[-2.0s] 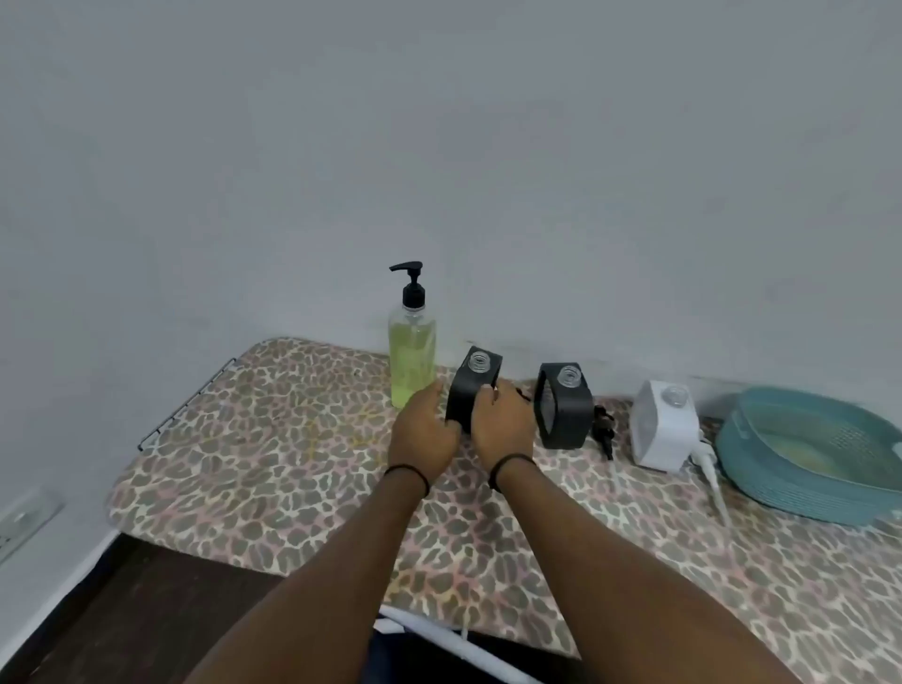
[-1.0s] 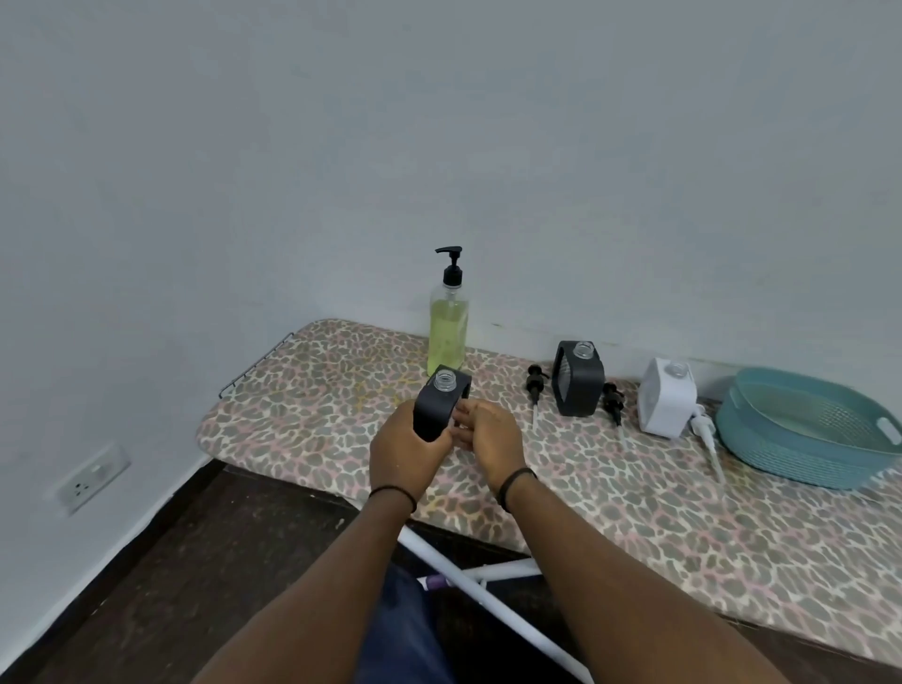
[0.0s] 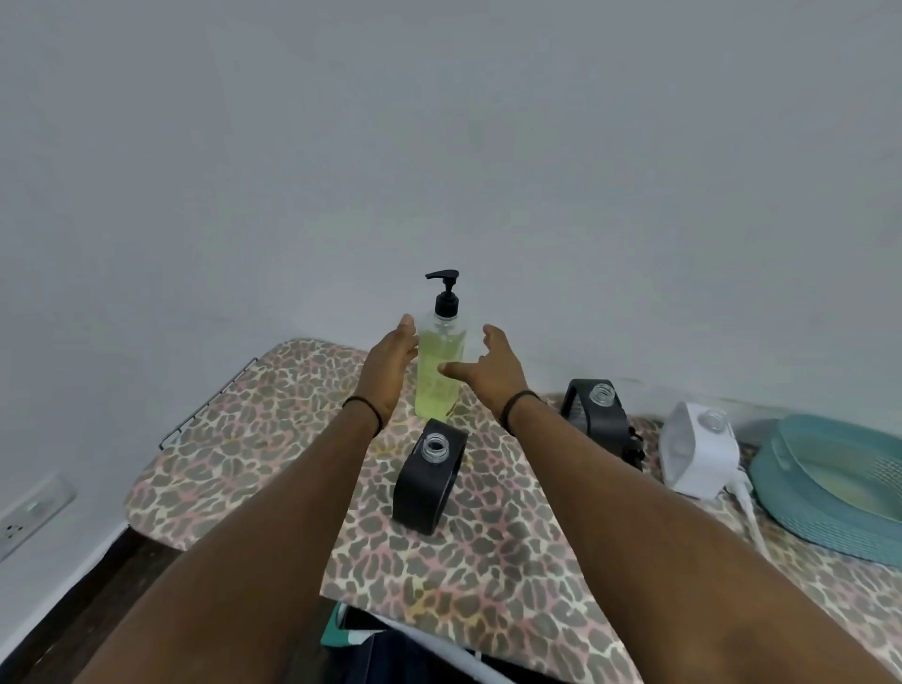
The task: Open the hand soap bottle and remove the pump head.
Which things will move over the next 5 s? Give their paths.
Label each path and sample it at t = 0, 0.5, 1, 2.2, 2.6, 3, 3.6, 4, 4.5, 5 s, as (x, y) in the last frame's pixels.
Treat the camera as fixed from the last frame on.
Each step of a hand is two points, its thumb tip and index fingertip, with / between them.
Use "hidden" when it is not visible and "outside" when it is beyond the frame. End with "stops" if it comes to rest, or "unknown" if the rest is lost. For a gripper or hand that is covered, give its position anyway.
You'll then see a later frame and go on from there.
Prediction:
clear bottle of yellow hand soap: (440, 367) (465, 372) (621, 468) (671, 555) (652, 535) (654, 534) (651, 533) stops
black pump head with long tube: (447, 296) (478, 303) (663, 354) (731, 473) (721, 460) (722, 464) (715, 470) (708, 462) (714, 466) (706, 462)
left hand: (410, 317)/(421, 329) (436, 319)/(449, 332) (592, 429)/(613, 407) (667, 556)/(654, 470) (675, 563)/(642, 498) (666, 564)/(645, 497) stops
right hand: (440, 365)/(486, 327) (458, 376)/(491, 326) (620, 461)/(653, 390) (682, 475)/(737, 486) (674, 447)/(701, 486) (672, 474)/(673, 455) (669, 482)/(705, 450) (674, 477)/(687, 454) (672, 481)/(699, 452) (680, 475)/(685, 459)

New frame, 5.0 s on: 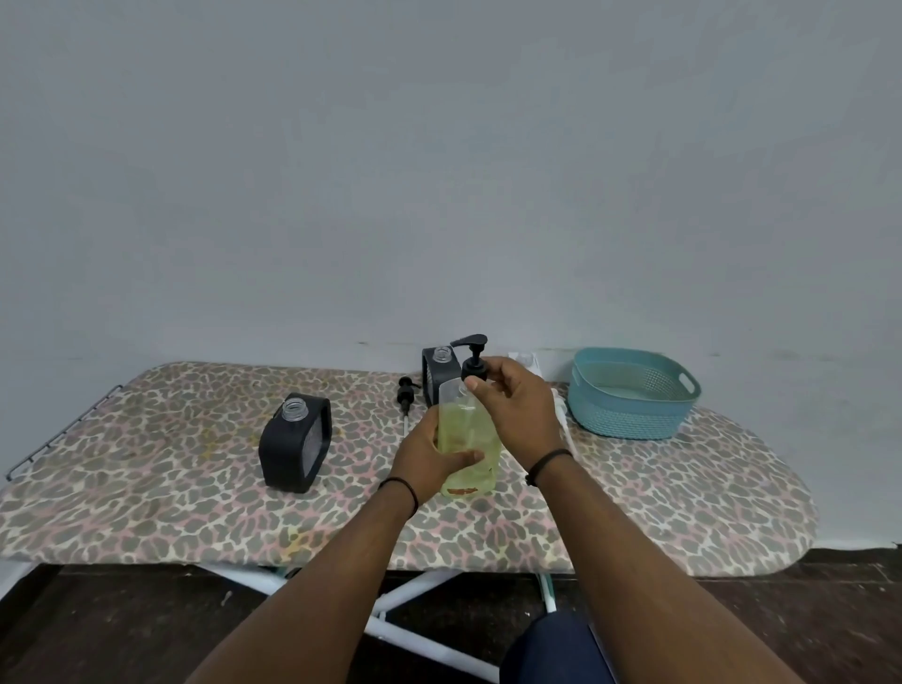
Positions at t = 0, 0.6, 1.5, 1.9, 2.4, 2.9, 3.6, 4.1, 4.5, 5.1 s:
black pump head with long tube: (475, 360) (480, 361) (481, 360) (478, 357) (474, 356) (480, 358) (478, 357) (480, 361) (487, 344) (501, 305)
right hand: (469, 378)/(472, 368) (459, 375)/(477, 372) (460, 375)/(479, 355) (460, 369)/(485, 354) (467, 373)/(472, 358) (463, 371)/(476, 349) (467, 375)/(491, 340) (450, 373)/(487, 360) (476, 360)/(483, 347) (488, 316)/(507, 308)

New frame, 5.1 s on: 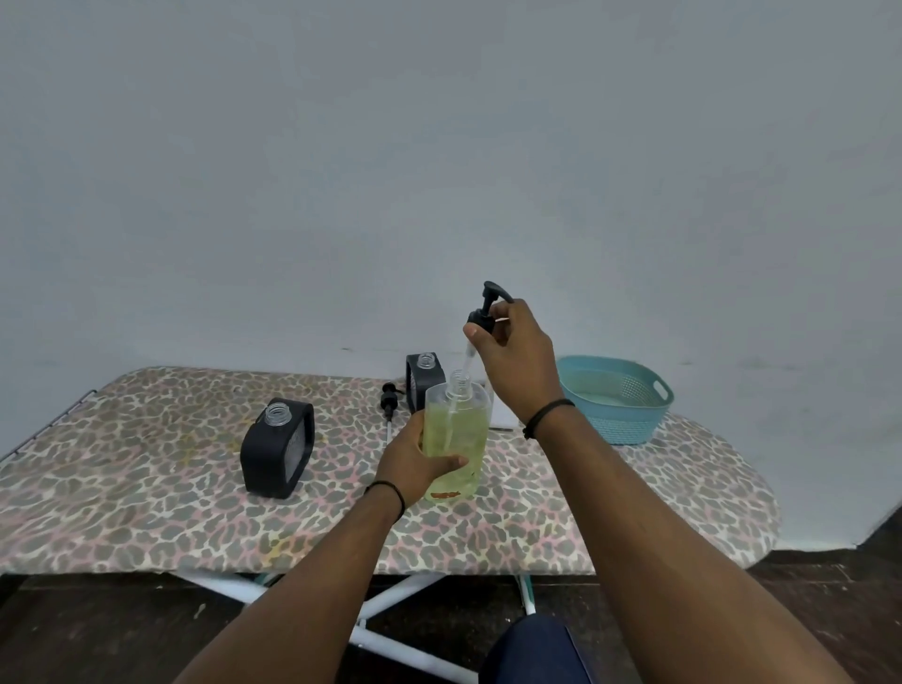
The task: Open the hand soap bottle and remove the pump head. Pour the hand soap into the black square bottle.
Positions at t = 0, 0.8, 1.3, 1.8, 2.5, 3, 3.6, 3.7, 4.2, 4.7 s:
black square bottle: (278, 448) (278, 448) (278, 448) (278, 448) (278, 448) (278, 448) (279, 438) (283, 437) (346, 440) (372, 420)
black pump head with long tube: (483, 313) (527, 237) (604, 235) (572, 335) (521, 465) stops
left hand: (467, 461)/(444, 418) (465, 422)/(437, 381) (463, 419)/(435, 378) (469, 440)/(444, 405) (456, 458)/(442, 431) (407, 424)/(401, 416) (312, 450)/(236, 439) (314, 450)/(256, 432) (358, 456)/(331, 432) (371, 442)/(360, 410)
right hand: (471, 323)/(490, 315) (504, 250)/(531, 238) (572, 247)/(604, 234) (556, 348)/(572, 329) (520, 477)/(526, 456) (454, 453)/(467, 398) (426, 455)/(461, 410) (426, 458)/(462, 411) (423, 450)/(460, 417) (439, 457)/(459, 407)

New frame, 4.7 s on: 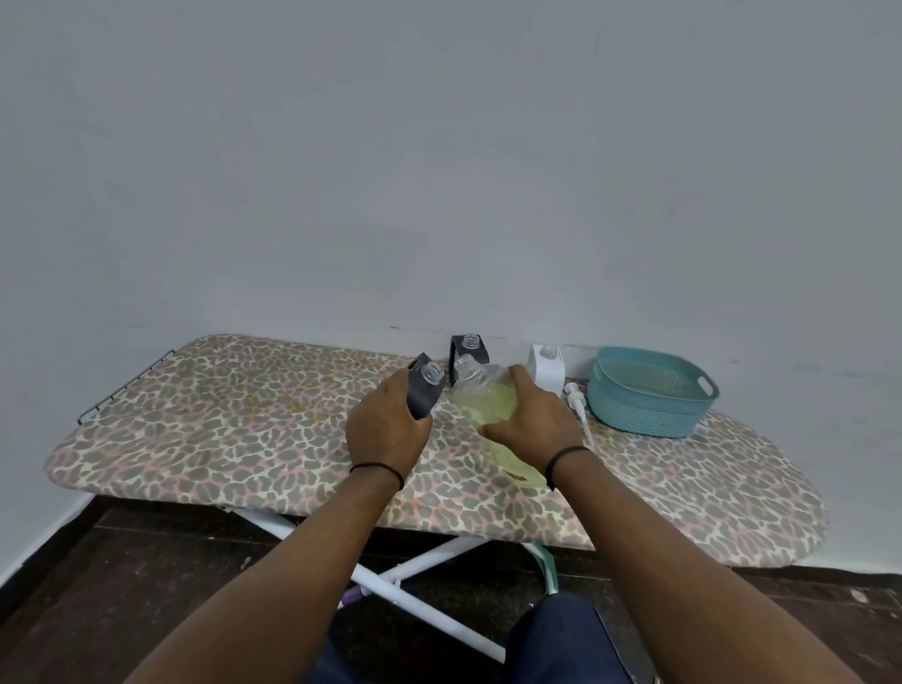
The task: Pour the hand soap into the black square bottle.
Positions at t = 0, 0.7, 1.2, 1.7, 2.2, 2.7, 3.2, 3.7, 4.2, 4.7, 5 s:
clear bottle of yellow hand soap: (499, 419) (499, 411) (495, 405) (497, 398) (498, 389) (497, 383) (495, 378) stops
right hand: (484, 427)/(505, 382) (496, 429)/(504, 381) (504, 424)/(501, 376) (515, 415)/(499, 364) (517, 401)/(497, 356) (519, 392)/(494, 349) (513, 389)/(493, 346) (516, 380)/(493, 342) (517, 380)/(491, 341) stops

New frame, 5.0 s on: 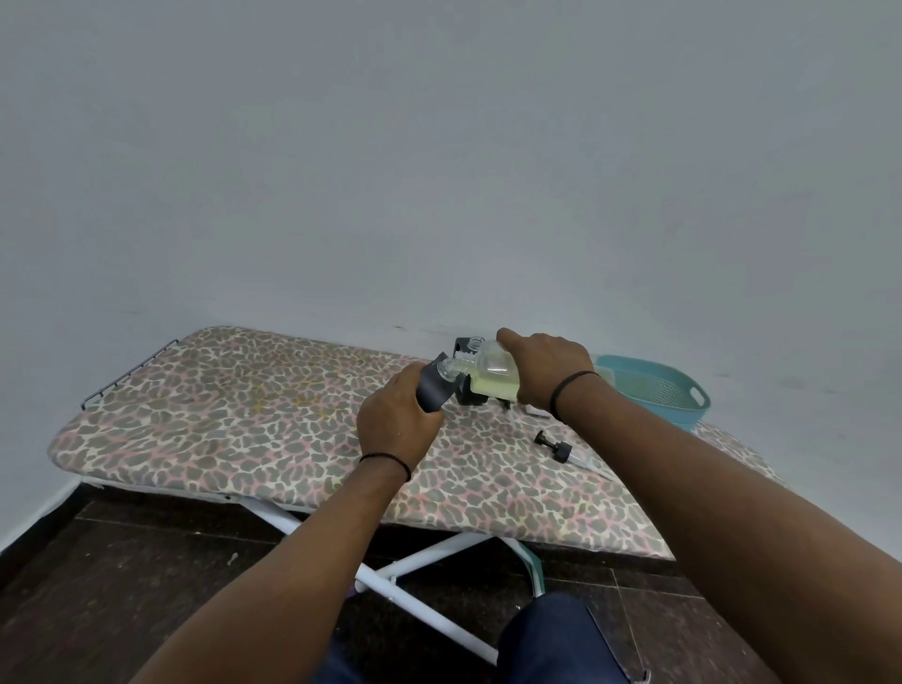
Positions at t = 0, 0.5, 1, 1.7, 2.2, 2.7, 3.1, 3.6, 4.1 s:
black square bottle: (431, 386) (430, 385) (430, 385) (430, 383) (436, 378) (454, 381) (484, 393) (503, 395) (499, 395)
clear bottle of yellow hand soap: (505, 372) (504, 370) (504, 370) (503, 373) (519, 398) (547, 390) (570, 385) (588, 386) (581, 384)
left hand: (437, 404)/(427, 367) (436, 404)/(427, 367) (437, 402)/(428, 371) (437, 401)/(425, 368) (441, 385)/(428, 362) (447, 378)/(439, 354) (479, 395)/(473, 365) (503, 399)/(496, 365) (499, 401)/(493, 363)
right hand: (531, 377)/(505, 340) (531, 372)/(503, 336) (531, 372)/(504, 337) (525, 384)/(507, 345) (505, 406)/(518, 359) (521, 391)/(549, 349) (572, 401)/(579, 351) (596, 406)/(591, 353) (595, 402)/(586, 352)

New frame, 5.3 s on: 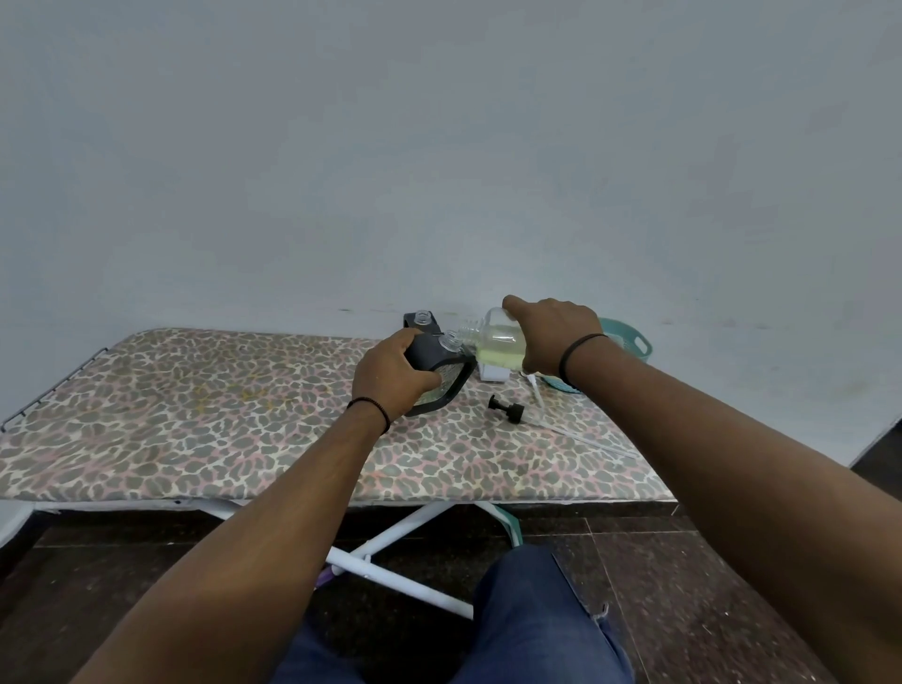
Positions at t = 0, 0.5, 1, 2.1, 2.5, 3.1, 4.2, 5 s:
black square bottle: (438, 369) (439, 373) (440, 372) (441, 373) (439, 374) (418, 370) (371, 388) (381, 358)
clear bottle of yellow hand soap: (514, 341) (514, 341) (514, 340) (514, 340) (513, 347) (494, 375) (456, 390) (462, 334)
left hand: (437, 376)/(430, 340) (439, 378)/(432, 342) (440, 379)/(431, 342) (439, 381)/(431, 344) (437, 379)/(426, 344) (422, 371)/(406, 344) (364, 391)/(356, 360) (385, 358)/(366, 335)
right hand: (534, 351)/(514, 310) (536, 349)/(514, 309) (536, 345)/(513, 309) (535, 348)/(513, 309) (529, 363)/(515, 316) (467, 380)/(497, 340) (435, 389)/(471, 358) (469, 353)/(458, 299)

